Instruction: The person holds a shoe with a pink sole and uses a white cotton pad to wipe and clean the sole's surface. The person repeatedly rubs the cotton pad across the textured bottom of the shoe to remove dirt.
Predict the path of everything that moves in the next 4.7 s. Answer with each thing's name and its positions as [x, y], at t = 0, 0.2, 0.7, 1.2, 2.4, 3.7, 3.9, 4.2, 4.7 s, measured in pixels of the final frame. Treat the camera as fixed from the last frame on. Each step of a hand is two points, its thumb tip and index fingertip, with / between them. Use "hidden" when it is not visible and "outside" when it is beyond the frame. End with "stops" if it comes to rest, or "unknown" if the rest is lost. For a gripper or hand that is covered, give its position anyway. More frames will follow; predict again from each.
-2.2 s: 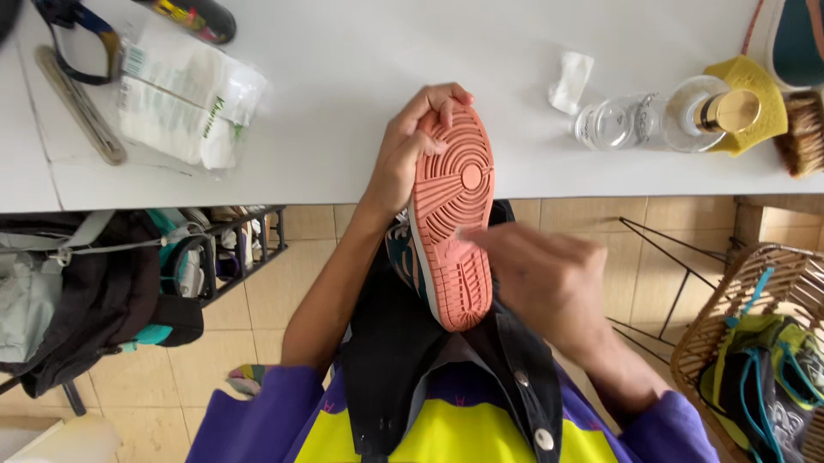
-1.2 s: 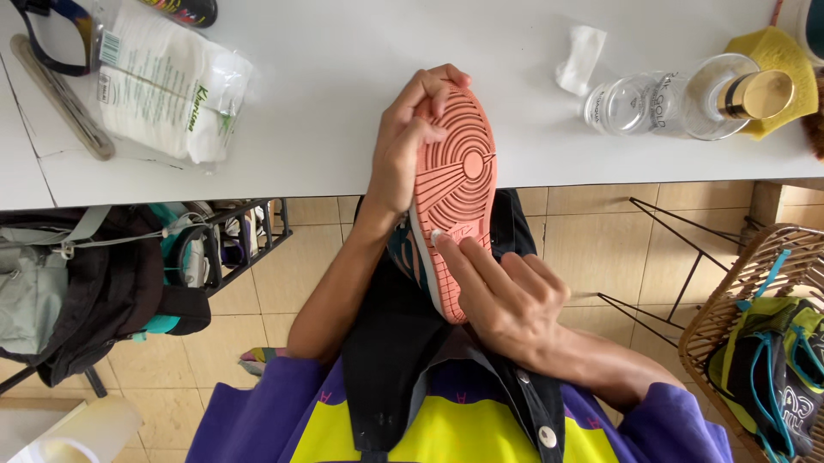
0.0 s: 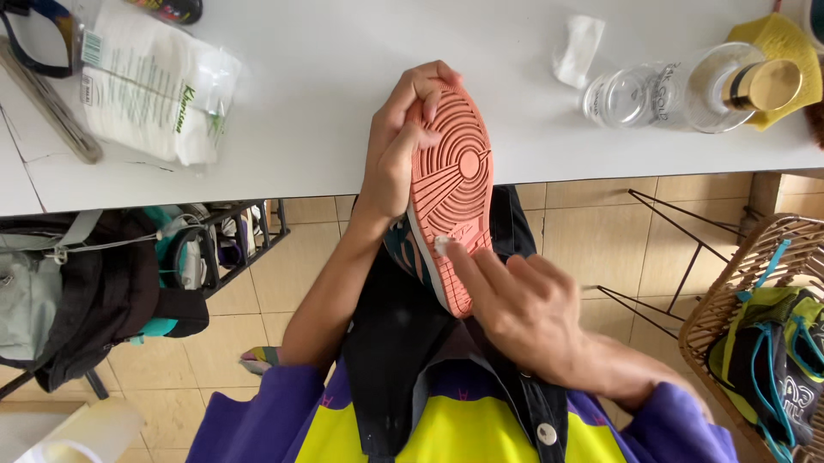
sneaker with pink sole: [451, 203] [447, 206] [450, 201] [450, 195] [450, 195] [455, 198] [439, 198] [423, 210] [439, 206]
small white cotton pad: [442, 244] [455, 228] [427, 232] [489, 203] [464, 180] [468, 211] [480, 198] [413, 225] [416, 203]
left hand: [431, 135]/[428, 124] [428, 135]/[424, 120] [429, 132]/[424, 120] [453, 152]/[462, 122] [461, 198]/[461, 182] [460, 167]/[470, 117] [426, 135]/[446, 95] [400, 148]/[404, 123] [423, 147]/[416, 134]
right hand: [473, 254]/[451, 240] [494, 224]/[467, 228] [482, 243]/[438, 236] [499, 209]/[498, 201] [464, 209]/[477, 186] [473, 216]/[475, 212] [482, 203]/[479, 197] [441, 221]/[415, 222] [461, 227]/[425, 212]

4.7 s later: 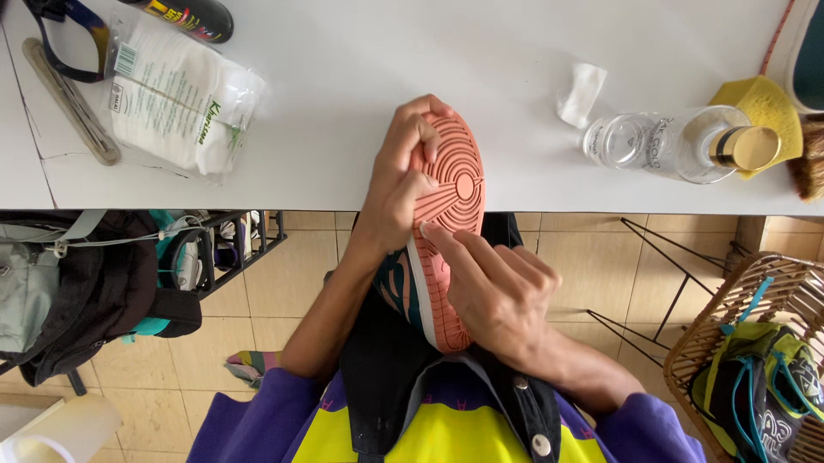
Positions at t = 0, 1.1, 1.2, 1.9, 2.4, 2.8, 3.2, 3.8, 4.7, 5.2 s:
sneaker with pink sole: [445, 231] [437, 224] [435, 223] [434, 226] [438, 224] [436, 225] [436, 227] [421, 222] [437, 233] [440, 232]
small white cotton pad: [425, 228] [422, 248] [418, 249] [434, 245] [426, 253] [419, 249] [421, 251] [432, 244] [442, 252] [427, 259]
left hand: [435, 175]/[429, 163] [418, 177]/[414, 160] [417, 176]/[414, 159] [418, 176]/[437, 139] [422, 177]/[418, 166] [416, 175]/[414, 159] [417, 175]/[427, 154] [399, 181]/[411, 142] [423, 177]/[424, 152] [421, 179]/[424, 154]
right hand: [467, 253]/[433, 237] [448, 251]/[434, 248] [465, 256]/[431, 249] [466, 247]/[444, 242] [484, 269]/[436, 252] [479, 260]/[430, 247] [470, 259]/[429, 251] [447, 247]/[439, 237] [502, 246]/[444, 254] [455, 257]/[439, 256]

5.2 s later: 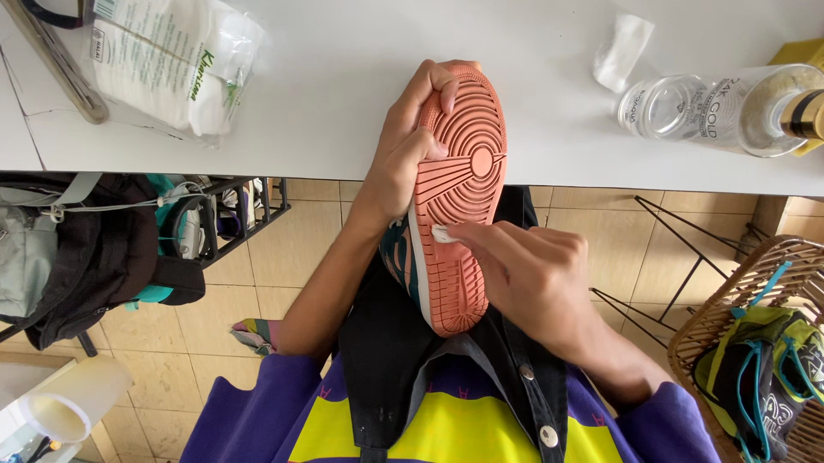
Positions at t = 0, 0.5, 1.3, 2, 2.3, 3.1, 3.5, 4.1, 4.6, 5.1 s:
small white cotton pad: [442, 234] [445, 238] [459, 227] [476, 218] [444, 228] [501, 191] [499, 195] [489, 189] [478, 196] [463, 210]
left hand: [439, 145]/[443, 115] [443, 142]/[445, 115] [441, 150]/[446, 117] [443, 150]/[448, 119] [443, 147]/[447, 117] [488, 200]/[509, 161] [500, 208]/[475, 192] [502, 215]/[496, 174] [465, 196]/[487, 171] [473, 226]/[466, 210]
right hand: [472, 233]/[455, 231] [478, 235]/[458, 237] [490, 225]/[465, 223] [509, 217]/[479, 220] [482, 226]/[450, 229] [509, 195]/[508, 186] [511, 199]/[512, 196] [498, 192]/[503, 195] [511, 186]/[498, 195] [508, 222]/[468, 214]

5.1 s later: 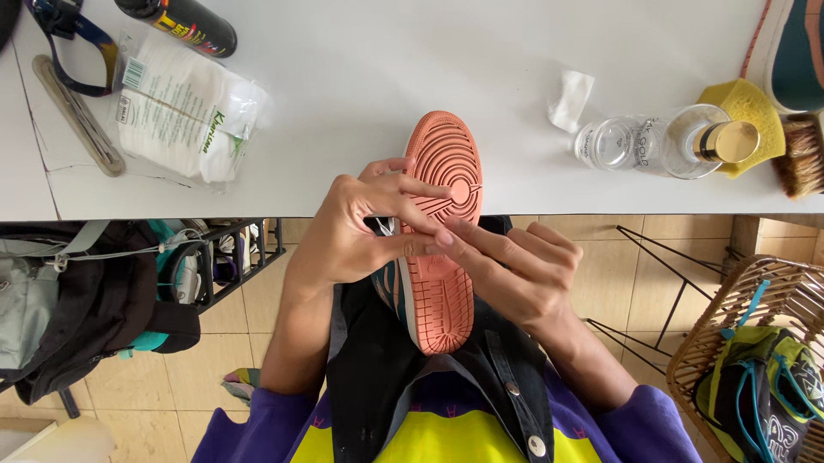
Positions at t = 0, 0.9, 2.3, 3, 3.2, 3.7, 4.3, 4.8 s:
small white cotton pad: [442, 235] [434, 242] [430, 243] [468, 228] [450, 246] [459, 237] [450, 256] [436, 237]
left hand: [451, 249]/[444, 235] [432, 159]/[435, 150] [427, 157]/[427, 151] stops
right hand: [481, 244]/[446, 239] [480, 254]/[437, 241] [479, 246]/[434, 241] [502, 226]/[473, 225] [478, 243]/[456, 242] [483, 236]/[461, 243] [506, 266]/[452, 259] [463, 238]/[444, 233]

